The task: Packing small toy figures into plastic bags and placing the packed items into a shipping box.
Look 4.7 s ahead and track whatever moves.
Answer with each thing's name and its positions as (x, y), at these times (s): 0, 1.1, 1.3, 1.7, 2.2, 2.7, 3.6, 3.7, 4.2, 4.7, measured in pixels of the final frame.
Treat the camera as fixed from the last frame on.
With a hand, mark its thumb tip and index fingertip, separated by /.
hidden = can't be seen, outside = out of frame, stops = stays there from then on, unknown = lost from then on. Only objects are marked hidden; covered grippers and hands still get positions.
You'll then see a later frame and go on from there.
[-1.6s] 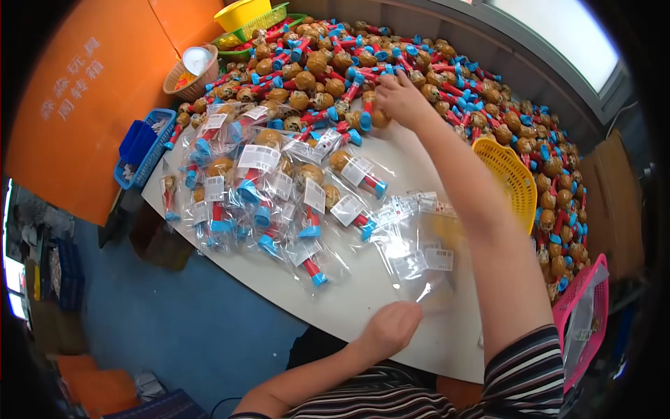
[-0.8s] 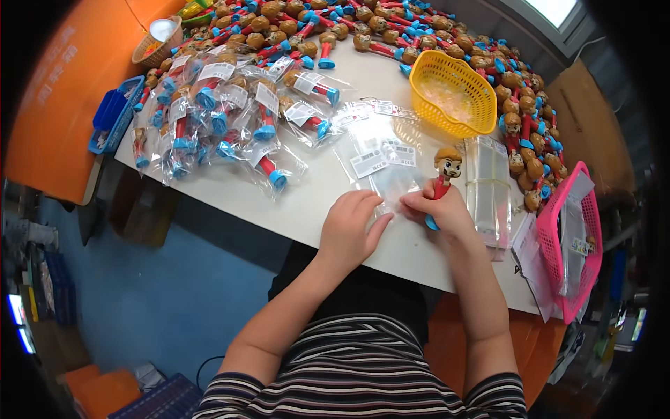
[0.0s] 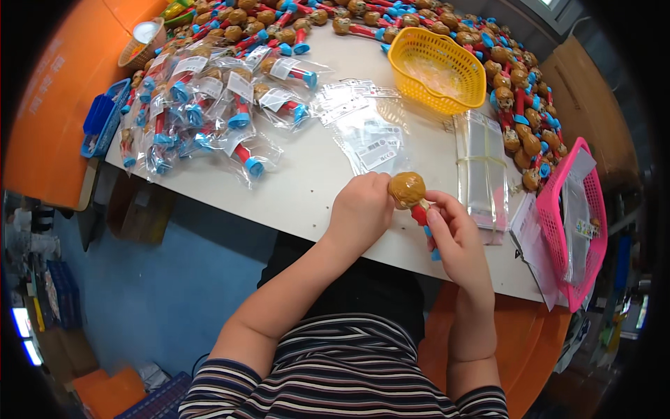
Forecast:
toy figure with brown head, red body and blue base: (419, 213) (414, 219) (415, 231) (409, 216) (412, 233) (402, 227) (352, 188) (350, 187) (359, 186) (364, 188)
clear plastic bag with barcode label: (377, 153) (360, 159) (376, 162) (377, 155) (374, 169) (348, 182) (347, 184) (346, 185) (356, 185) (360, 186)
left hand: (388, 194)/(387, 189) (398, 199)/(397, 190) (403, 206)/(405, 199) (385, 205)/(384, 199) (406, 226)/(408, 220) (395, 229)/(398, 223) (381, 243)/(377, 237) (380, 243)/(378, 237) (387, 242)/(386, 236) (387, 244)/(387, 240)
right hand: (429, 215)/(422, 201) (424, 219)/(416, 213) (408, 223)/(412, 209) (420, 248)/(430, 229) (412, 238)/(412, 225) (403, 247)/(409, 228) (373, 240)/(388, 219) (381, 236)/(396, 219) (393, 260)/(398, 250) (388, 237)/(398, 222)

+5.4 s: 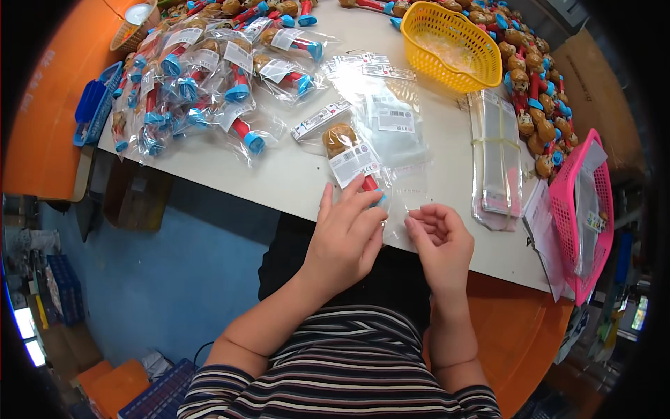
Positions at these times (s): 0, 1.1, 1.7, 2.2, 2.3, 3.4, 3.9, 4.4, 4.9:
toy figure with brown head, red body and blue base: (355, 164) (352, 162) (368, 152) (373, 151) (366, 153) (353, 159) (339, 166) (335, 180) (339, 188)
clear plastic bag with barcode label: (353, 164) (350, 164) (369, 155) (374, 156) (369, 158) (350, 157) (334, 166) (331, 178) (333, 187)
left hand: (380, 229)/(382, 219) (372, 239)/(369, 236) (430, 18)/(431, 32) (426, 27)/(430, 21) (419, 27)/(425, 20) (345, 222)/(362, 207) (324, 234)/(327, 228) (322, 238)/(316, 237) (321, 249)/(318, 246)
right hand: (412, 220)/(416, 211) (418, 204)/(433, 207) (424, 204)/(440, 208) (424, 201)/(439, 206) (421, 205)/(437, 210) (419, 200)/(411, 187) (392, 243)/(376, 229) (374, 253)/(356, 241) (379, 244)/(378, 239)

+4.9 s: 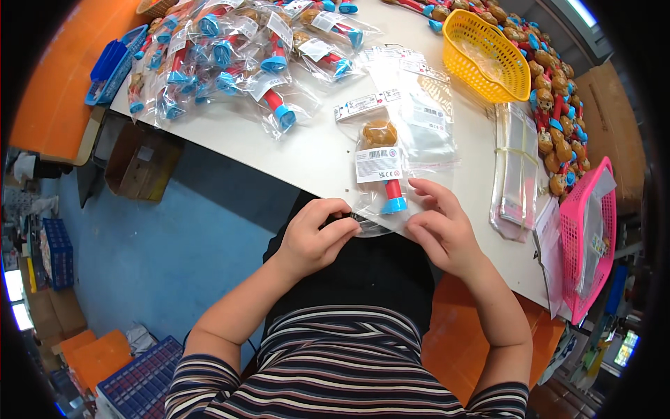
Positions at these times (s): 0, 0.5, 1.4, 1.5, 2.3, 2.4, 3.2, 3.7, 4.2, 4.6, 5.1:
toy figure with brown head, red body and blue base: (385, 166) (382, 166) (385, 159) (380, 158) outside outside outside stops
clear plastic bag with barcode label: (379, 163) (376, 162) (378, 155) (373, 154) outside outside outside stops
toy figure with brown head, red body and blue base: (410, 4) (410, 4) (410, 4) (410, 4) (410, 4) (410, 4) (410, 4) (410, 4) (410, 4) outside (499, 135)
clear plastic bag with barcode label: hidden hidden hidden hidden (419, 98) (419, 98) (424, 93) (418, 84) (399, 65) (393, 50) (418, 69)
left hand: (354, 228)/(353, 224) (355, 216)/(351, 222) (372, 200)/(363, 184) (368, 199)/(361, 182) outside outside (443, 132)/(435, 126) (433, 142)/(433, 127) (418, 137)/(420, 129) (418, 118)/(419, 104) (440, 122)/(440, 114)
right hand: (414, 229)/(415, 223) (414, 211)/(411, 218) (425, 198)/(430, 192) (423, 198)/(428, 189) (424, 164)/(423, 148) (446, 148)/(449, 135) (479, 124)/(475, 121) (447, 120)/(446, 138) outside outside (516, 132)/(505, 115)

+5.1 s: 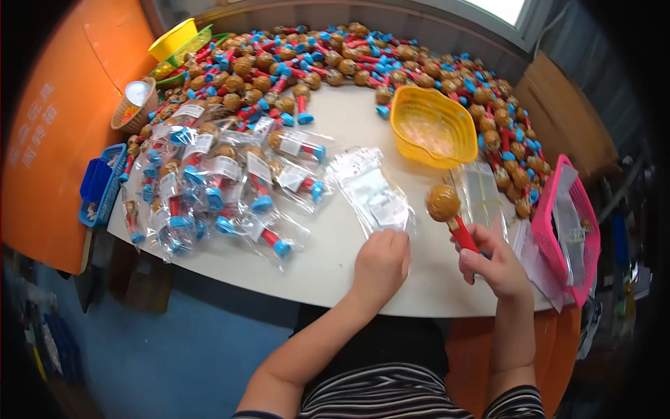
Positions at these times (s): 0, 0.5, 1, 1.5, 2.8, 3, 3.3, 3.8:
toy figure with brown head, red body and blue base: (455, 224) (462, 284) (459, 287) (464, 285) (440, 292) (443, 289) (441, 280) (450, 279)
clear plastic bag with barcode label: (381, 204) (425, 239) (411, 267) (410, 255) (398, 263) (399, 258) (377, 262) (373, 252)
left hand: (406, 247)/(405, 243) (451, 269)/(451, 265) (459, 280)/(457, 277) (448, 279)/(448, 275) (432, 291)/(430, 287) (439, 300)/(437, 294) (424, 295)/(421, 278) (420, 287)/(415, 284)
right hand: (460, 254)/(451, 237) (481, 298)/(471, 300) (480, 301)/(472, 301) (484, 304)/(488, 293) (447, 317)/(446, 309) (450, 314)/(450, 305) (451, 306)/(449, 302) (467, 303)/(461, 295)

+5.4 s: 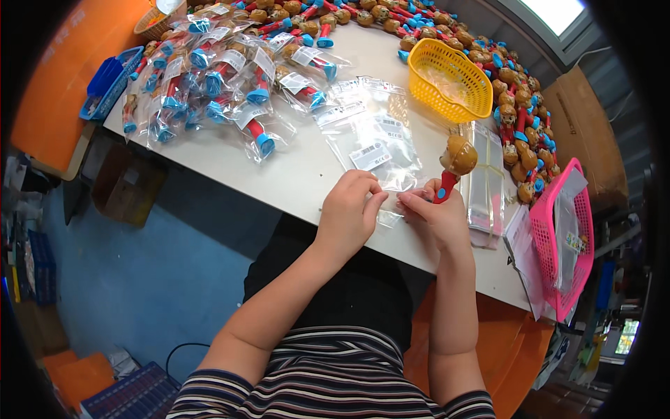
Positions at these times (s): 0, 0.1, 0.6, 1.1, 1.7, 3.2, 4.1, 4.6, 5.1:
toy figure with brown head, red body and blue base: (450, 178) (455, 175) (453, 187) (464, 192) (453, 193) (424, 231) (429, 220) (419, 221) (408, 207)
clear plastic bag with barcode label: (362, 155) (363, 149) (361, 156) (391, 159) (377, 145) (396, 154) (413, 164) (394, 161) (385, 164)
left hand: (384, 198)/(377, 193) (389, 197)/(383, 189) (386, 200)/(383, 187) (406, 199)/(408, 194) (398, 193)/(400, 185) (426, 199)/(427, 193) (430, 220)/(434, 213) (417, 217)/(417, 210) (415, 222)/(414, 213)
right hand: (405, 195)/(429, 196) (407, 194)/(430, 196) (407, 203)/(429, 208) (428, 201)/(449, 209) (424, 197)/(430, 194) (425, 242)/(432, 235) (428, 235)/(423, 233) (423, 236)/(432, 221) (410, 243)/(423, 227)

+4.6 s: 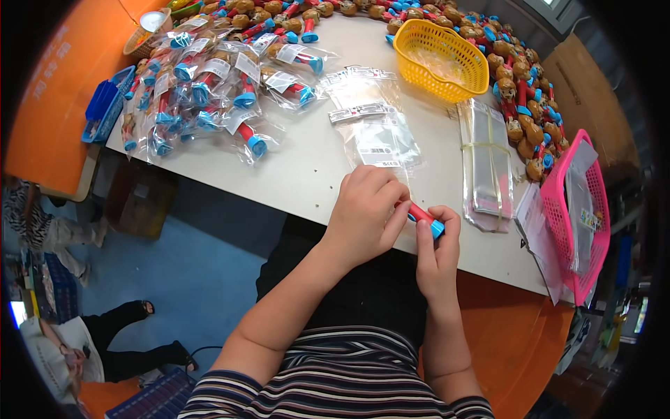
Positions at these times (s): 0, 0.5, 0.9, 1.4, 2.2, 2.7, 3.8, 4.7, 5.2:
toy figure with brown head, red body and blue base: (412, 211) (395, 196) (371, 191) (344, 165) (363, 145) (373, 149) (373, 139) (385, 128) (373, 140)
clear plastic bag with barcode label: (375, 151) (366, 154) (353, 158) (338, 160) (361, 145) (375, 149) (378, 141) (391, 133) (377, 138)
left hand: (406, 207)/(405, 200) (404, 213)/(402, 203) (394, 214)/(393, 207) (386, 216)/(385, 206) (370, 195)/(375, 169) (392, 210)/(394, 194) (277, 166)/(284, 172) (427, 40)/(431, 37) (350, 184)/(367, 168)
right hand: (417, 226)/(426, 209) (404, 234)/(416, 217) (397, 229)/(409, 214) (392, 208)/(398, 177) (383, 193)/(388, 168) (407, 200)/(408, 183) (411, 191)/(421, 191) (414, 187)/(421, 186) (425, 202)/(412, 191)

